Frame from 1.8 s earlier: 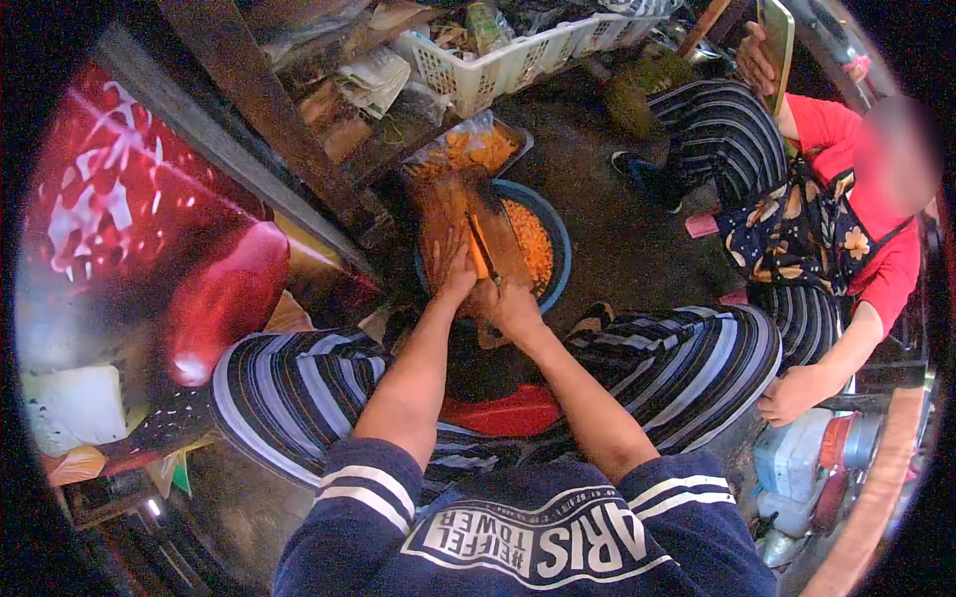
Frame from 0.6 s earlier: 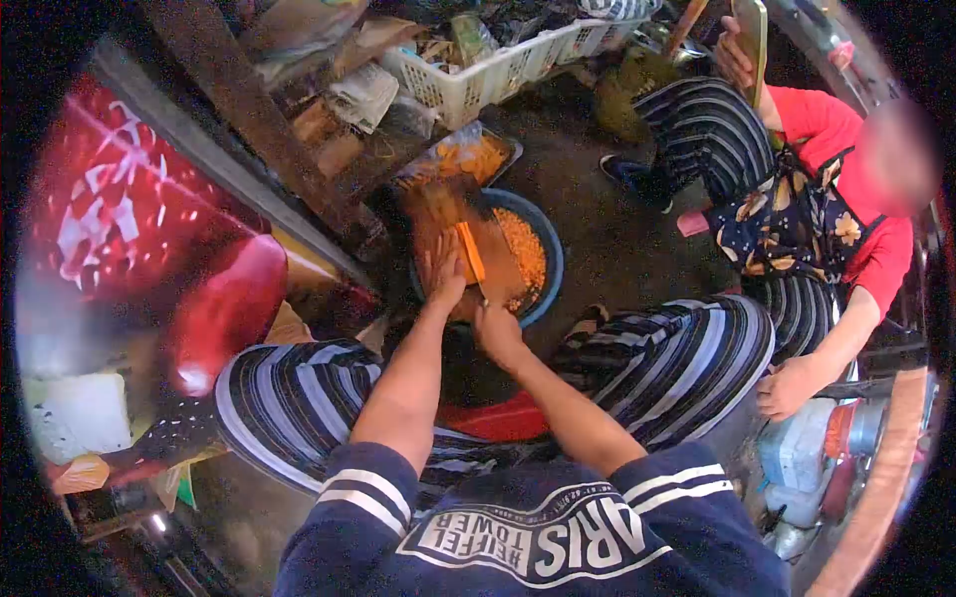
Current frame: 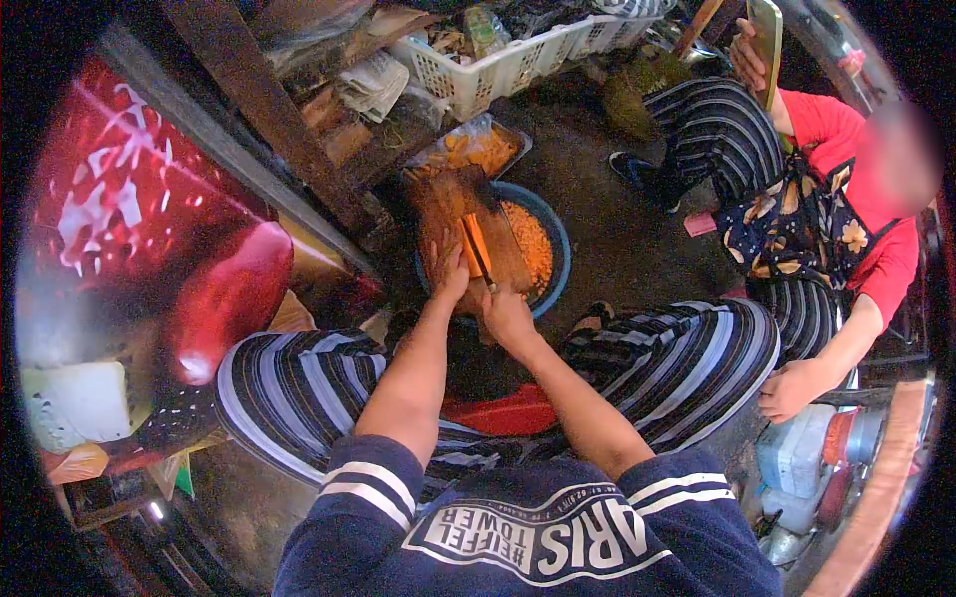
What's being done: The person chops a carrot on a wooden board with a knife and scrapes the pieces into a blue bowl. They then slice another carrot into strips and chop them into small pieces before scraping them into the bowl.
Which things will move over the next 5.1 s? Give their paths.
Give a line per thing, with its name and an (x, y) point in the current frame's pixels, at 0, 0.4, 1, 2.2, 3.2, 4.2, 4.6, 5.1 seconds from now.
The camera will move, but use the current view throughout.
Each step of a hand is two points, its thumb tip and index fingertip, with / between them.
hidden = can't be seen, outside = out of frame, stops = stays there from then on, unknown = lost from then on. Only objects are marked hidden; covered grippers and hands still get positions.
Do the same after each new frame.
kitchen knife with wooden handle: (482, 266) (480, 262) (473, 264) (516, 241) (508, 245) (504, 243) (499, 242) (495, 243)
right hand: (486, 292)/(503, 290) (475, 288)/(490, 289) (477, 288)/(490, 289) (520, 265)/(531, 261) (512, 264)/(524, 260) (510, 266)/(521, 265) (502, 265)/(512, 266) (501, 268)/(511, 267)

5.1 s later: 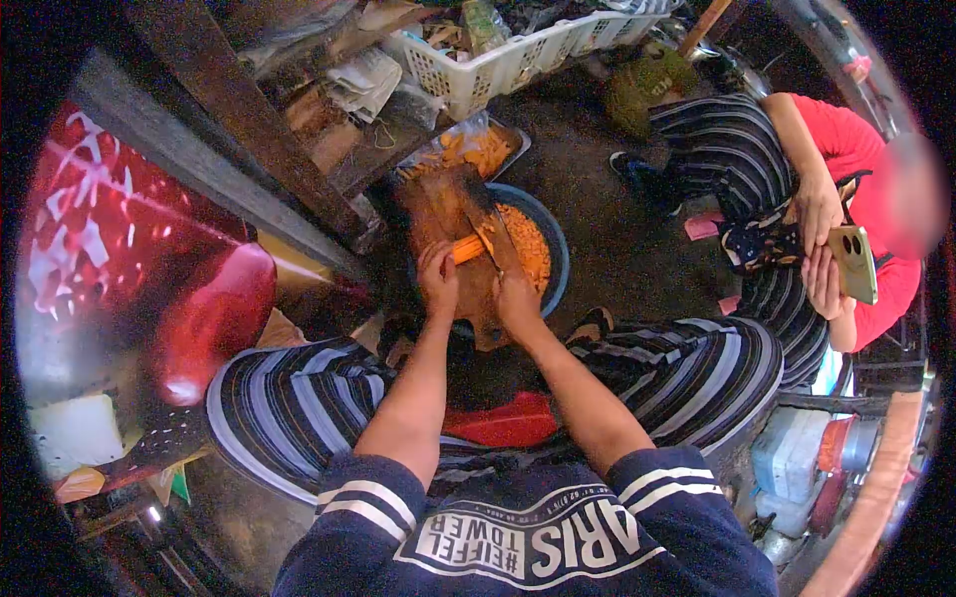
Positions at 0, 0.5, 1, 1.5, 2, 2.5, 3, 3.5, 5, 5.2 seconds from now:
kitchen knife with wooden handle: (491, 251) (488, 253) (488, 256) (486, 255) (488, 255) (479, 261) (482, 254) (476, 261) (470, 271) (468, 266)
right hand: (498, 277)/(508, 275) (495, 279)/(504, 279) (496, 280)/(506, 280) (494, 278)/(505, 282) (492, 282)/(501, 280) (485, 285)/(497, 284) (490, 276)/(498, 272) (480, 280)/(488, 279) (473, 293)/(485, 304) (471, 287)/(482, 294)

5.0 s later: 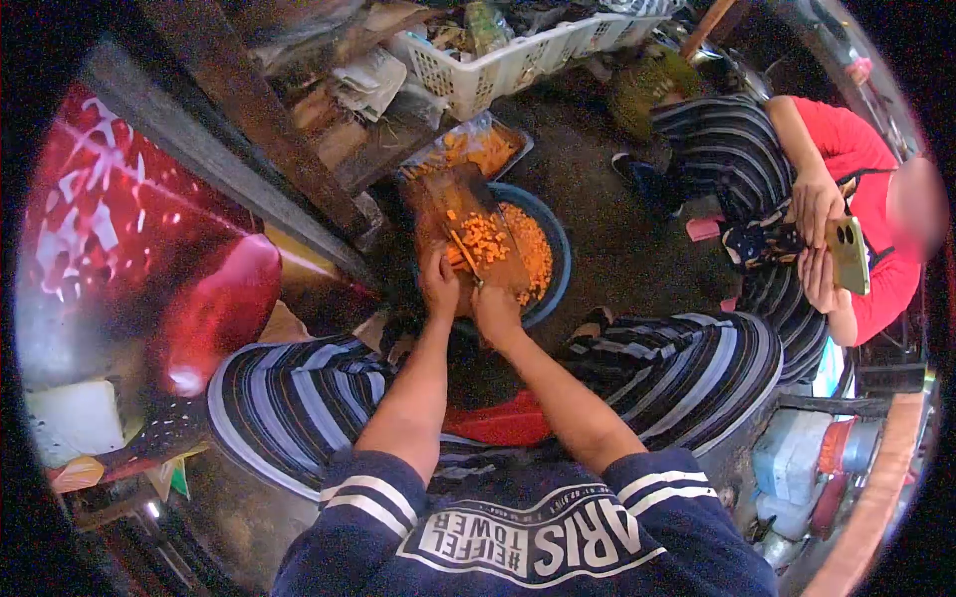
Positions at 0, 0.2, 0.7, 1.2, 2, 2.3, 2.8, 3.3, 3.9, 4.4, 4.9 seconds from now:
left hand: (443, 257)/(442, 244) (444, 257)/(443, 245) (451, 263)/(445, 249) (441, 260)/(437, 244) (445, 267)/(445, 256) (444, 268)/(444, 257) stops
right hand: (475, 291)/(487, 301) (473, 284)/(484, 292) (484, 274)/(493, 270) (480, 280)/(495, 281) (483, 283)/(495, 283) (475, 290)/(488, 290) (477, 275)/(489, 278) (471, 291)/(483, 290) (469, 293)/(481, 300) (472, 292)/(486, 301) (466, 284)/(479, 275)

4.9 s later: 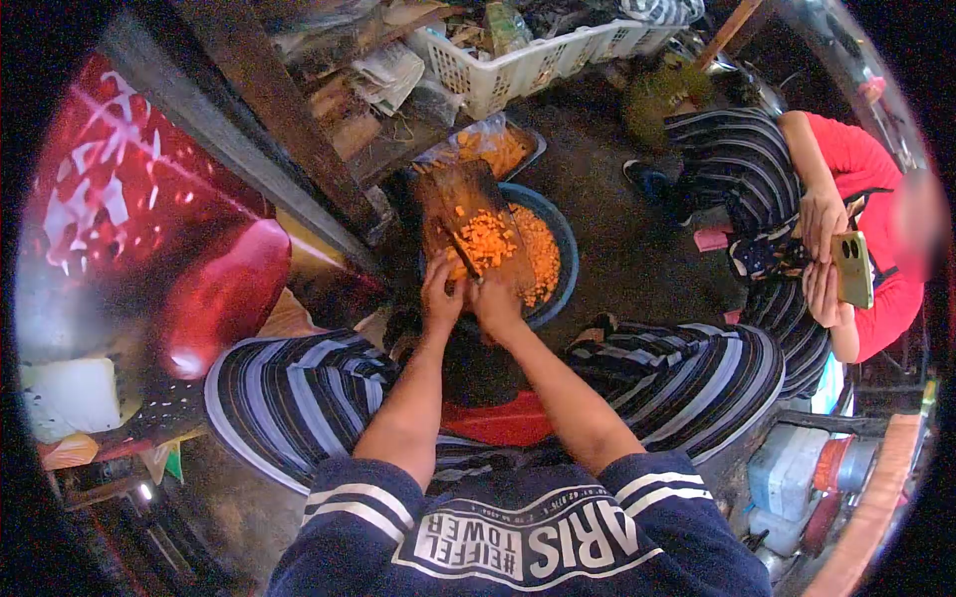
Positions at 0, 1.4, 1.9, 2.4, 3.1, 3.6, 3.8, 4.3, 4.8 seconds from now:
kitchen knife with wooden handle: (469, 261) (470, 270) (464, 275) (469, 267) (460, 276) (460, 280) (461, 280) (471, 268) (463, 290)
cut carrot pieces: (462, 258) (460, 260) (461, 260) (464, 260) (469, 252) stops
left hand: (457, 272)/(456, 260) (448, 266)/(442, 252) (443, 266)/(443, 261) (441, 266)/(437, 253) (441, 268)/(439, 261) (439, 272)/(436, 265) (439, 271)/(437, 266) (442, 275)/(441, 266) (444, 287)/(442, 283)
right hand: (473, 282)/(487, 274) (476, 295)/(490, 301) (469, 303)/(481, 299) (473, 292)/(488, 297) (469, 297)/(480, 297) (467, 299)/(484, 296) (463, 305)/(480, 305) (475, 296)/(483, 287) (471, 309)/(488, 305)

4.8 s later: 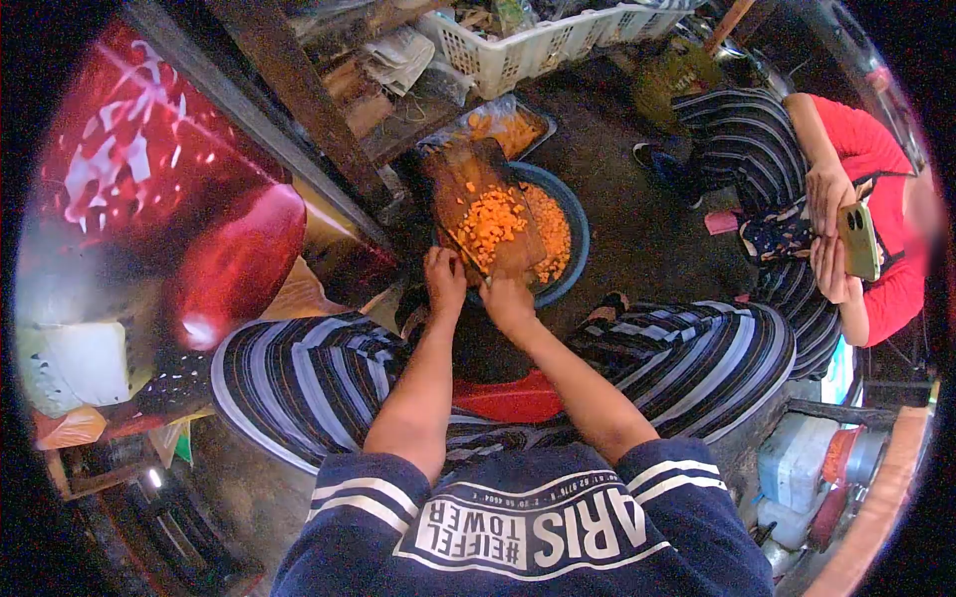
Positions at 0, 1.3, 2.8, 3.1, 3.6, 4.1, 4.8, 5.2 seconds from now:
kitchen knife with wooden handle: (475, 264) (502, 238) (546, 225) (547, 231) (561, 223) (571, 226) (532, 248) (564, 234)
cut carrot pieces: (487, 222) (524, 214) (556, 215) stops
right hand: (483, 283)/(499, 279) (509, 260)/(516, 266) (547, 238)/(549, 247) (562, 233)/(550, 253) (573, 246)/(583, 237) (585, 252)/(591, 239) (547, 265)/(550, 257) (572, 248)/(580, 245)

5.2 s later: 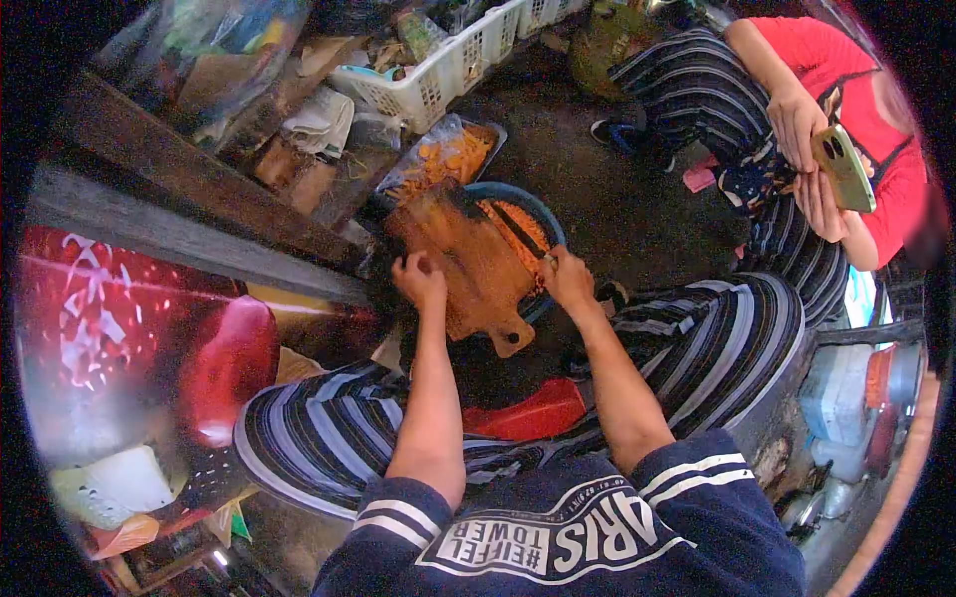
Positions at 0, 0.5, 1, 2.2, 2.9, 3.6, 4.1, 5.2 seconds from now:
kitchen knife with wooden handle: (533, 246) (496, 298) (561, 174) (567, 168) (568, 175) (509, 268) (504, 290) (466, 256)
wooden cutting board: (463, 261) (462, 261) (498, 204) (504, 191) (509, 199) (467, 250) (458, 254) (458, 254)
peeled carrot chunk: hidden hidden hidden hidden (468, 264) (432, 236) (440, 254) (430, 242)
left hand: (432, 260)/(425, 254) (437, 270)/(412, 260) (487, 250)/(481, 229) (511, 260)/(491, 240) (456, 266)/(465, 266) (426, 244)/(431, 242) (445, 265)/(422, 248) (441, 240)/(423, 235)
right hand: (545, 259)/(553, 252) (510, 318)/(522, 297) (549, 213)/(555, 219) (550, 201)/(561, 208) (553, 210)/(562, 215) (510, 304)/(516, 298) (505, 322)/(515, 305) (474, 275)/(487, 276)

